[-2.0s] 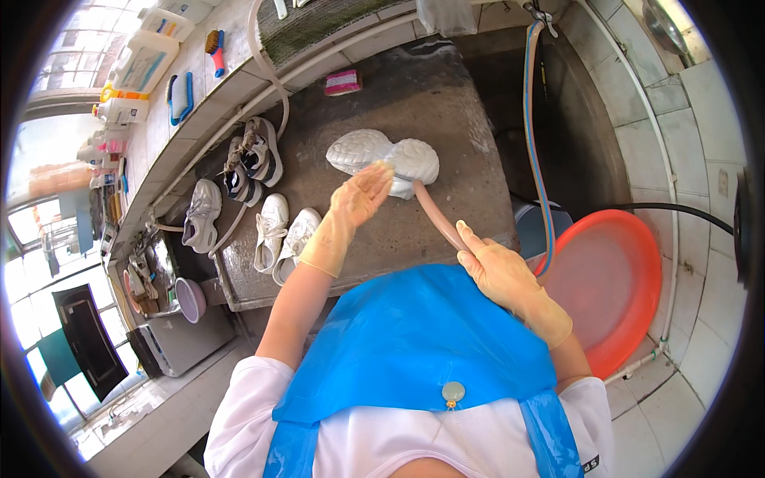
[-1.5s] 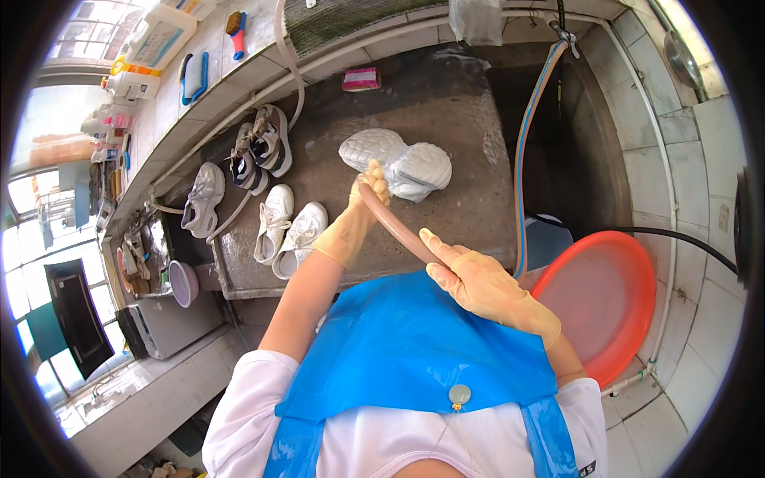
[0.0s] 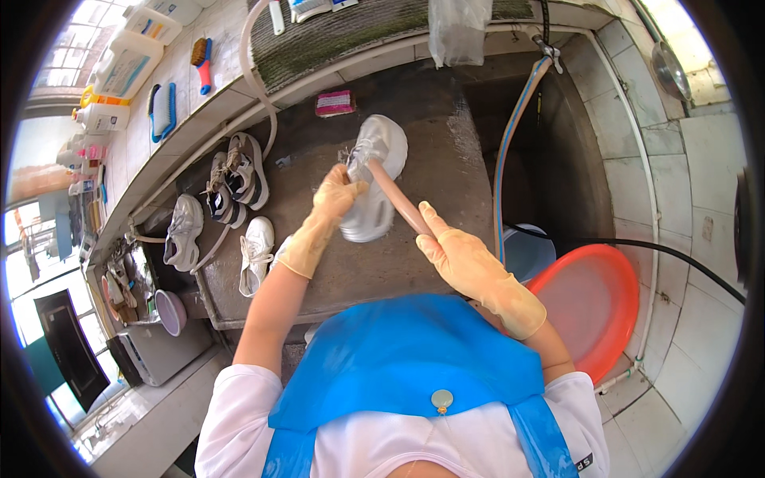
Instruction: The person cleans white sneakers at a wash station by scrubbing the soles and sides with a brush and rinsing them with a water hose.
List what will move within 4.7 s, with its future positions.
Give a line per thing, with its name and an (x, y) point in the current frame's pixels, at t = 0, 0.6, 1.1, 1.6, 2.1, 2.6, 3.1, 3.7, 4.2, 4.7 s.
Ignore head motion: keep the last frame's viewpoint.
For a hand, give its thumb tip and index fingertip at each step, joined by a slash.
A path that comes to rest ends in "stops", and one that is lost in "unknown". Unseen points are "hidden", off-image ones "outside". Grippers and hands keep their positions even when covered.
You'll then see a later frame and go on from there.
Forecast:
white chunky sneaker: (373, 177) (368, 173) (378, 172) (375, 187) (376, 190) (401, 182) (402, 151) (384, 159) (402, 140) (386, 146)
pinkish rubber water hose: (400, 202) (397, 239) (398, 233) (410, 241) (413, 249) (452, 209) (429, 247) (433, 246) (453, 213) (401, 237)
left hand: (366, 185)/(361, 174) (342, 184)/(342, 185) (348, 157)/(364, 162) (383, 207)/(383, 199) (399, 210)/(383, 199) (357, 172)/(370, 180) (378, 148)/(392, 135) (363, 157)/(386, 143) (373, 158)/(383, 148) (409, 175)/(401, 154)
right hand: (422, 238)/(428, 208) (426, 279)/(426, 246) (425, 273)/(423, 241) (432, 280)/(434, 250) (433, 289)/(440, 257) (464, 259)/(475, 229) (453, 293)/(458, 257) (457, 298)/(463, 261) (469, 271)/(478, 231) (432, 285)/(438, 242)

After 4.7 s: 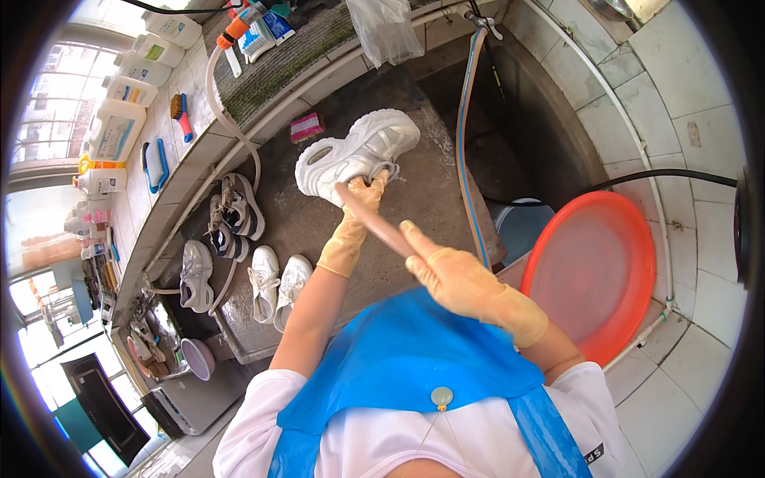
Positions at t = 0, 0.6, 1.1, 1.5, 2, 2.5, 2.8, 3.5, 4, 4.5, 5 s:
white chunky sneaker: (356, 153) (360, 162) (330, 192) (316, 195) (340, 175) (347, 179) (345, 182) (334, 193) (331, 198) (348, 232) (338, 251)
pinkish rubber water hose: (375, 223) (433, 200) (405, 222) (415, 227) (420, 210) (387, 216) (416, 200) (431, 174) (416, 173) (395, 197) (364, 187)
left hand: (383, 174)/(373, 157) (324, 160)/(347, 149) (301, 173)/(322, 161) (296, 180)/(310, 175) (322, 188)/(327, 181) (337, 209)/(339, 197) (337, 212)/(337, 194) (332, 227)/(332, 214) (334, 227)/(335, 216) (345, 226)/(345, 232) (330, 247)/(337, 252)
right hand: (414, 260)/(414, 222) (467, 252)/(459, 212) (440, 275)/(426, 235) (452, 275)/(437, 236) (449, 258)/(442, 223) (424, 265)/(418, 230) (465, 253)/(460, 217) (497, 226)/(489, 197) (476, 224)/(471, 199) (425, 221)/(421, 201) (321, 127)/(319, 106)

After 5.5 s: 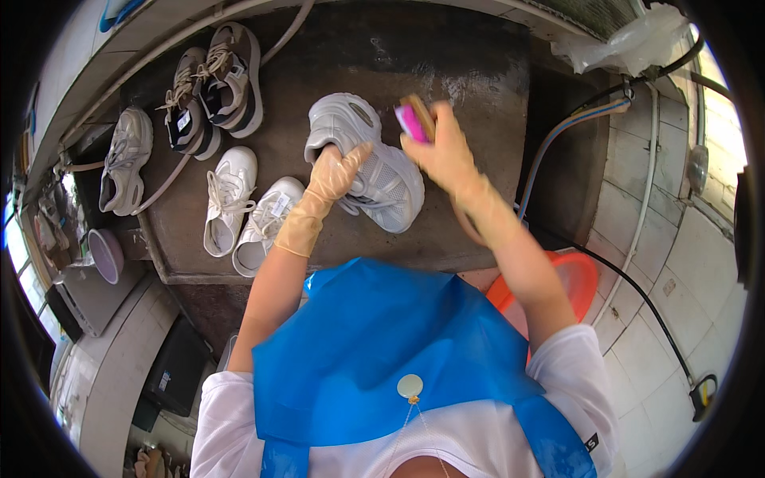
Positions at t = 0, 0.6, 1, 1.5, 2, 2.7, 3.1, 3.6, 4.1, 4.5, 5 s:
wooden scrub brush with pink bristles: (415, 121) (380, 131) (404, 168) (384, 141) (391, 142) (395, 183) (381, 135) (399, 212) (381, 146) (391, 169) (434, 184)
left hand: (365, 151)/(357, 151) (359, 168)/(362, 153) (361, 166)/(367, 153) (363, 170)/(365, 158) (369, 169)/(372, 160) (374, 167)/(377, 153) (377, 166)/(370, 160) (366, 167)/(367, 155) (363, 167)/(360, 159) (357, 165)/(357, 156) (341, 164)/(344, 147)
right hand: (403, 139)/(423, 120) (382, 171)/(389, 129) (406, 197)/(411, 158) (394, 184)/(403, 141) (394, 175)/(417, 145) (407, 190)/(419, 160) (403, 174)/(402, 140) (409, 212)/(416, 180) (398, 182)/(405, 147) (399, 202)/(411, 161) (447, 186)/(464, 159)

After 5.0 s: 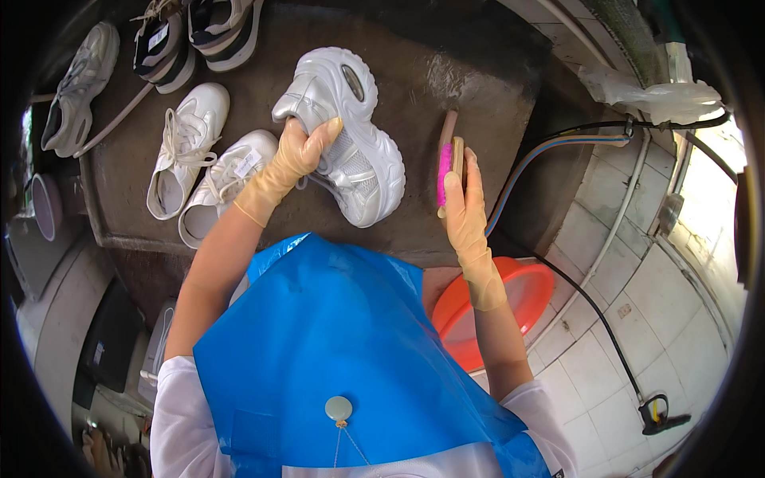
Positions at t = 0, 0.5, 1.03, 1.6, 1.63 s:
pinkish rubber water hose: (448, 129) (448, 129) (449, 149) (424, 211) (421, 202)
wooden scrub brush with pink bristles: (451, 171) (435, 143) outside stops
left hand: (333, 125)/(339, 106) (332, 124)/(339, 103) (346, 115)/(337, 119) (347, 109)/(339, 112) (348, 109)/(339, 112)
right hand: (450, 176)/(468, 151) (457, 127)/(437, 122) (426, 177)/(456, 148) (421, 229)/(432, 188) (417, 220)/(429, 179)

